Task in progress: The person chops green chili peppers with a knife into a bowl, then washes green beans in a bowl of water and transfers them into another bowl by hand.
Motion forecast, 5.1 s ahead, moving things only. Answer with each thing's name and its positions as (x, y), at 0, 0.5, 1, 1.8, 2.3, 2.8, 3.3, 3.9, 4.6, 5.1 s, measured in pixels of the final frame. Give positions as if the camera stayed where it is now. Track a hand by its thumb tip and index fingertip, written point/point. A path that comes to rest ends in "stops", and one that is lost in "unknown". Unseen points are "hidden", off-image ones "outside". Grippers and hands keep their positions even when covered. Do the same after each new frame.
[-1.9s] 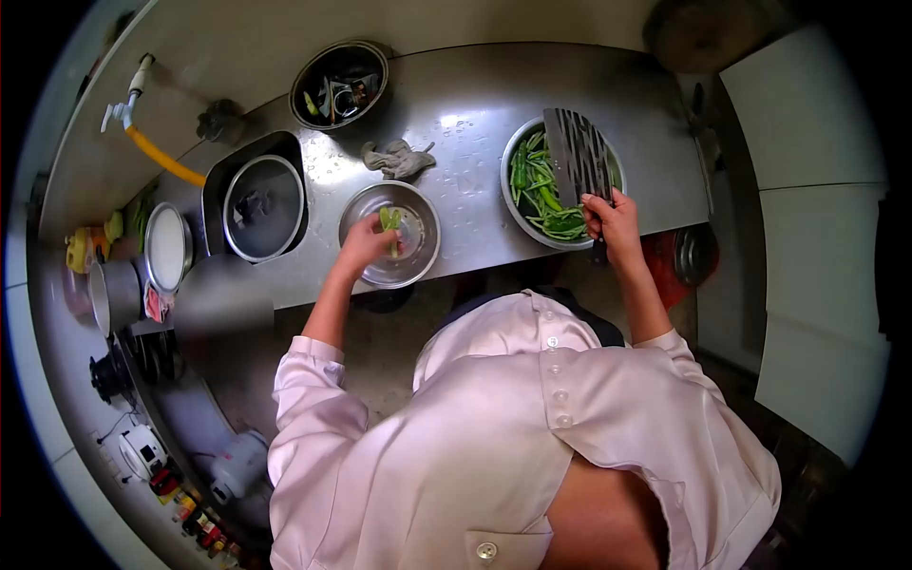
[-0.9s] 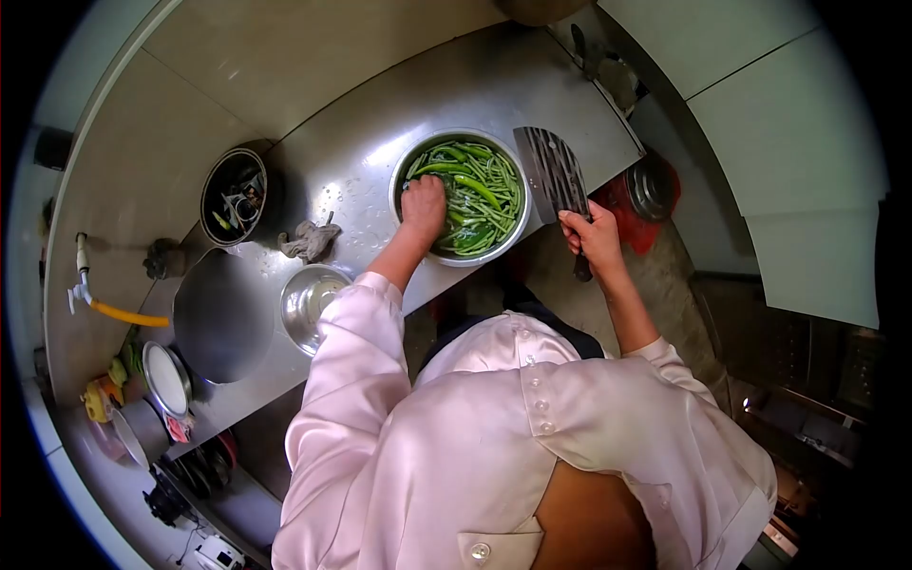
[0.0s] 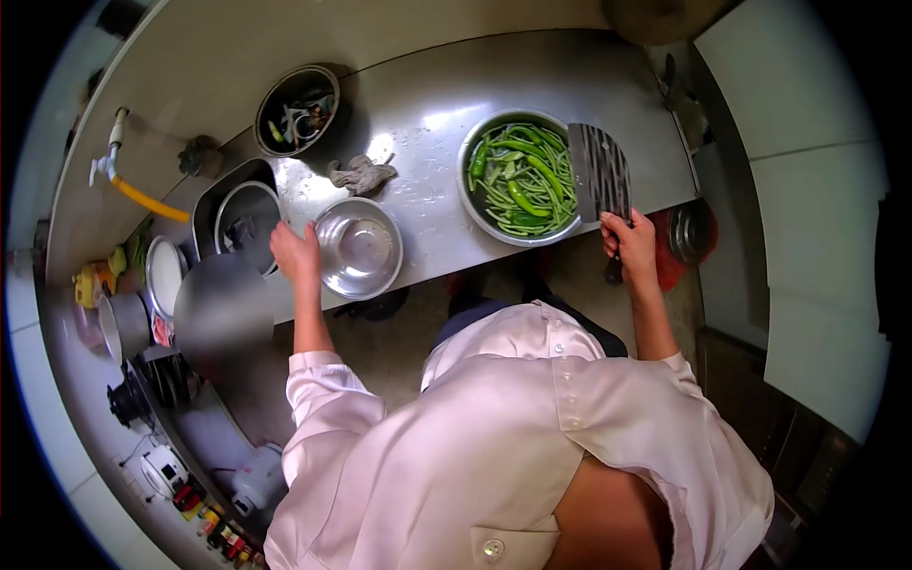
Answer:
cleaver with striped blade: (600, 174) (558, 151) (523, 141) (459, 136) (421, 128) (420, 130) (472, 133) (475, 140) (442, 133) (455, 136)
small stainless steel bowl: (356, 248) (331, 249) (228, 255) (156, 303) (158, 283) (187, 269) (223, 225) (222, 234) (155, 309) (159, 280)
left hand: (313, 226)/(292, 221) (316, 288)/(316, 290) (225, 284)/(225, 279) (158, 318)/(158, 333) (171, 293)/(171, 290) (183, 302)/(186, 295) (210, 245)/(193, 241) (210, 258)/(192, 249) (153, 322)/(154, 337) (158, 300)/(163, 298)
right hand: (605, 214)/(609, 222) (570, 193)/(577, 201) (537, 180)/(545, 189) (480, 174)/(485, 181) (445, 162)/(453, 169) (444, 165)/(456, 171) (495, 178)/(507, 186) (499, 184)/(511, 191) (468, 169)/(480, 174) (480, 176)/(489, 182)

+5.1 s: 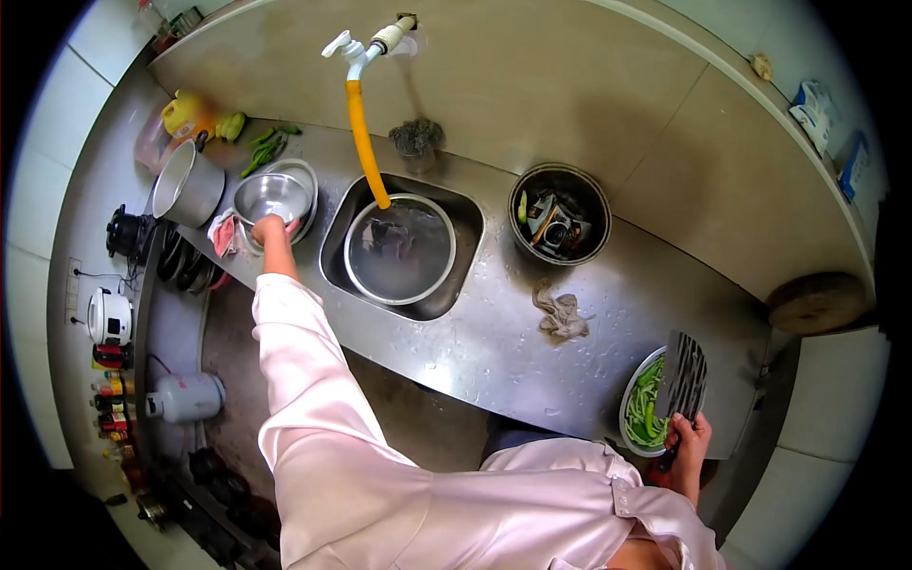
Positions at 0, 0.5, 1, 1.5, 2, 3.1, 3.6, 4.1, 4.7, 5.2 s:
cleaver with striped blade: (683, 376) (681, 364) (688, 377) (701, 406) (710, 428) (713, 449) (711, 451) (709, 453) (695, 435) (594, 449)
small stainless steel bowl: (271, 201) (338, 207) (376, 244) (440, 277) (472, 315) (548, 371) stops
straight green chili pepper: hidden hidden hidden hidden hidden (666, 372) (665, 377) (664, 382) (666, 402) (610, 408)
left hand: (259, 224)/(263, 224) (320, 242)/(326, 238) (346, 260)/(330, 230) (399, 295)/(406, 266) (436, 348)/(416, 319) (653, 390)/(653, 383) (645, 377)/(645, 370) (656, 390)/(647, 384) (653, 421)/(655, 399) (589, 424)/(594, 408)
right hand: (678, 415)/(681, 424) (678, 403)/(681, 411) (682, 415)/(686, 424) (690, 441)/(691, 445) (696, 460)/(695, 464) (697, 477)/(695, 481) unknown

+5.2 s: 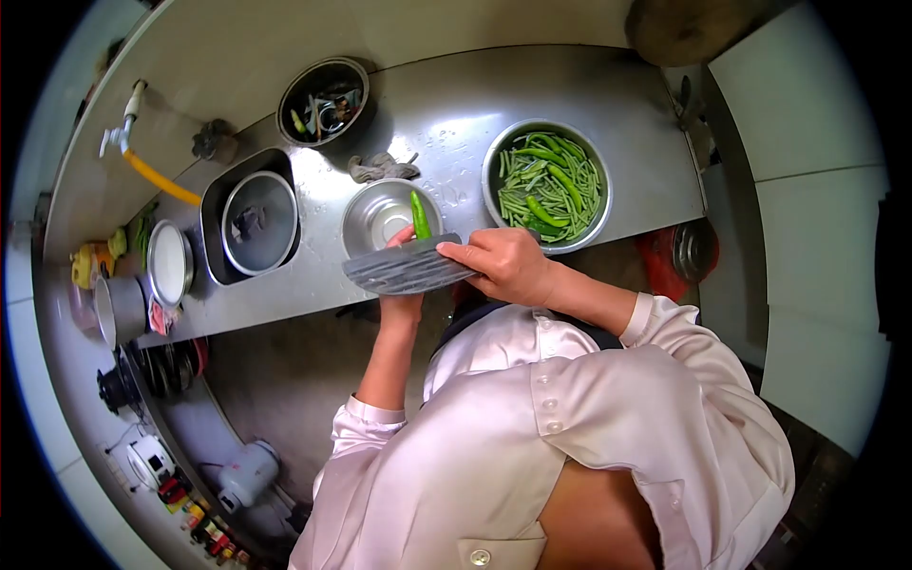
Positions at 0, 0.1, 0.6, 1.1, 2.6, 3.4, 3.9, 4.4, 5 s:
cleaver with striped blade: (409, 265) (398, 278) (384, 273) (374, 297) (386, 250) (373, 310) (375, 296) (387, 219) (367, 307)
straight green chili pepper: (420, 218) (410, 230) (383, 252) (382, 256) (376, 275) (381, 261) (384, 253) (370, 272) (383, 258)
left hand: (410, 246)/(415, 229) (395, 259)/(401, 241) (403, 287)/(401, 278) (369, 288)/(377, 279) (386, 290)/(381, 273) (367, 278)/(381, 262) (367, 285)/(380, 273) (374, 287)/(378, 270) (366, 280)/(379, 271)
right hand: (470, 268)/(444, 247) (456, 277)/(429, 258) (439, 267)/(413, 255) (429, 287)/(394, 275) (433, 259)/(416, 248) (434, 299)/(398, 286) (433, 279)/(397, 274) (432, 234)/(419, 220) (427, 295)/(391, 285)

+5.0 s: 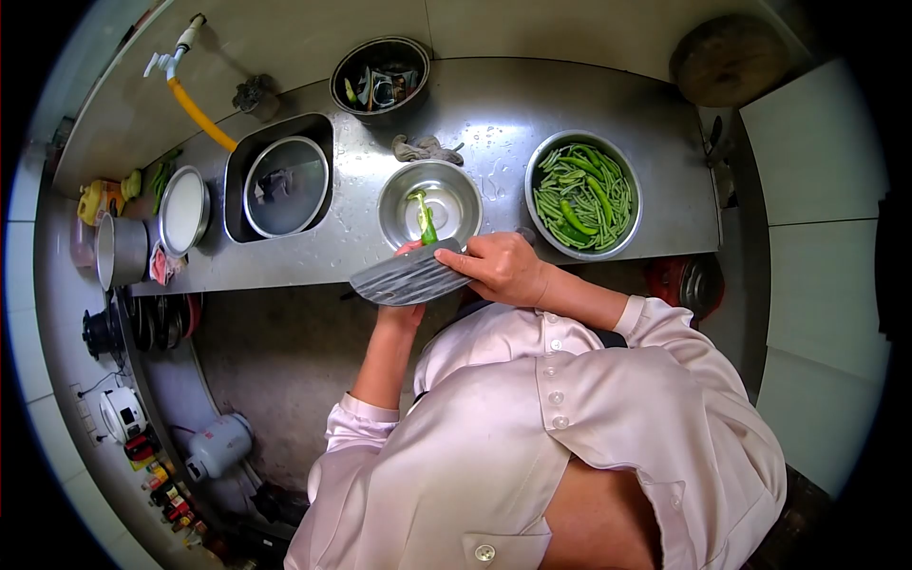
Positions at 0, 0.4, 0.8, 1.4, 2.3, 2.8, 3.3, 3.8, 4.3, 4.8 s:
cleaver with striped blade: (409, 274) (423, 239) (415, 230) (412, 261) (412, 259) (454, 216) (575, 226) (638, 210) (621, 204) (563, 212)
straight green chili pepper: (428, 231) (424, 225) (419, 241) (428, 230) (431, 230) (367, 172) hidden hidden hidden hidden
curved green chili pepper: (573, 219) (573, 219) (573, 219) (573, 219) (573, 219) (573, 219) (573, 219) (587, 219) (564, 184) (509, 196)
left hand: (405, 251)/(418, 244) (422, 255)/(427, 250) (416, 252)/(419, 243) (412, 251)/(416, 244) (424, 248)/(429, 247) (365, 170)/(371, 175) (482, 132)/(482, 128) (568, 216)/(578, 209) (558, 189)/(557, 184) (510, 207)/(520, 193)
right hand: (470, 272)/(440, 253) (476, 243)/(457, 228) (467, 247)/(449, 231) (472, 263)/(444, 244) (474, 264)/(446, 244) (505, 239)/(492, 220) (607, 266)/(608, 244) (655, 259)/(659, 242) (635, 246)/(641, 231) (585, 238)/(583, 216)

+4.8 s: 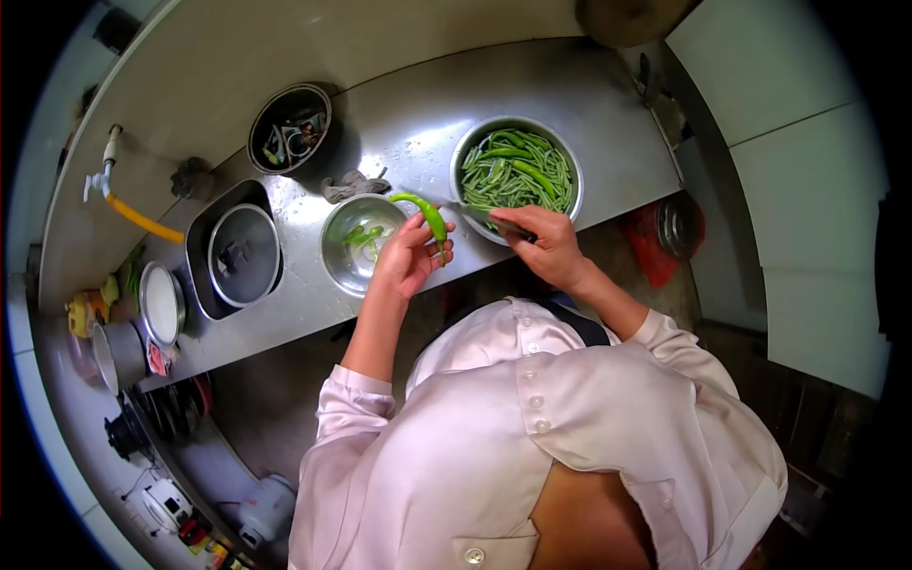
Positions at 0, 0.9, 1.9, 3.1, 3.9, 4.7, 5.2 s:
cleaver with striped blade: (477, 215) (359, 323) (350, 289) (353, 284) (364, 250) (362, 284) (351, 300)
curved green chili pepper: (429, 212) (364, 280) (356, 266) (356, 265) (363, 274) (363, 260) (369, 266)
left hand: (430, 224)/(439, 205) (359, 298)/(372, 282) (362, 290)/(362, 271) (368, 286)/(369, 274) (368, 294)/(370, 286) (368, 284)/(368, 280) (350, 282)/(355, 280)
right hand: (510, 234)/(498, 213) (412, 308)/(382, 299) (406, 282)/(382, 272) (403, 279)/(384, 270) (419, 253)/(405, 243) (410, 274)/(387, 265) (400, 290)/(378, 281)

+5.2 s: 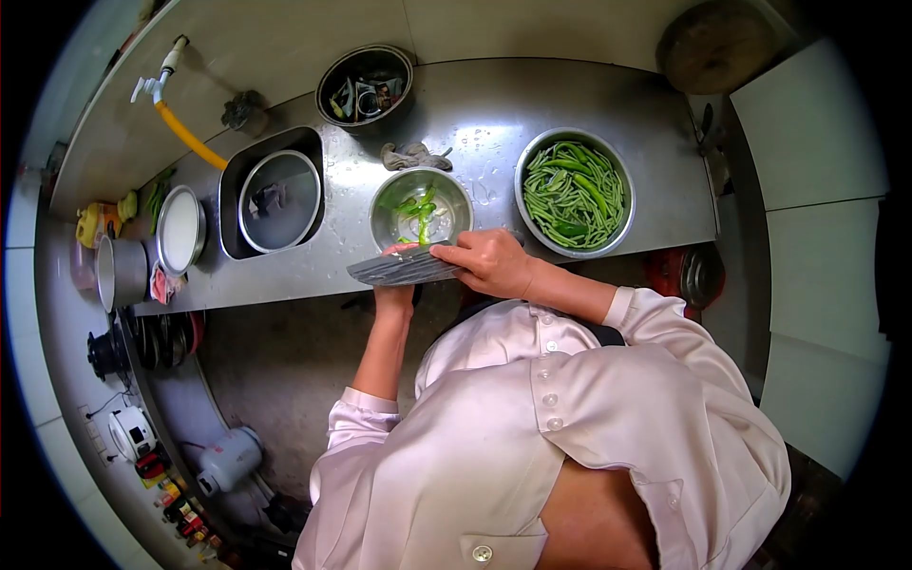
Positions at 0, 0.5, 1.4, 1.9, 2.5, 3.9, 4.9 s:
cleaver with striped blade: (405, 265) (414, 243) (592, 177) (638, 204) (632, 201) (525, 214) (424, 227)
thick dark green chili pepper: (569, 228) (569, 228) hidden hidden (596, 194) (530, 197) (426, 255)
left hand: (399, 249)/(405, 248) (411, 250)/(411, 246) (436, 105)/(428, 98) (569, 233)/(568, 224) (583, 203)/(588, 187) (515, 210)/(526, 205) (418, 261)/(429, 250)
right hand: (457, 267)/(438, 252) (464, 252)/(450, 236) (609, 219)/(609, 210) (647, 244)/(650, 237) (642, 244)/(646, 235) (570, 248)/(567, 225) (480, 236)/(462, 219)

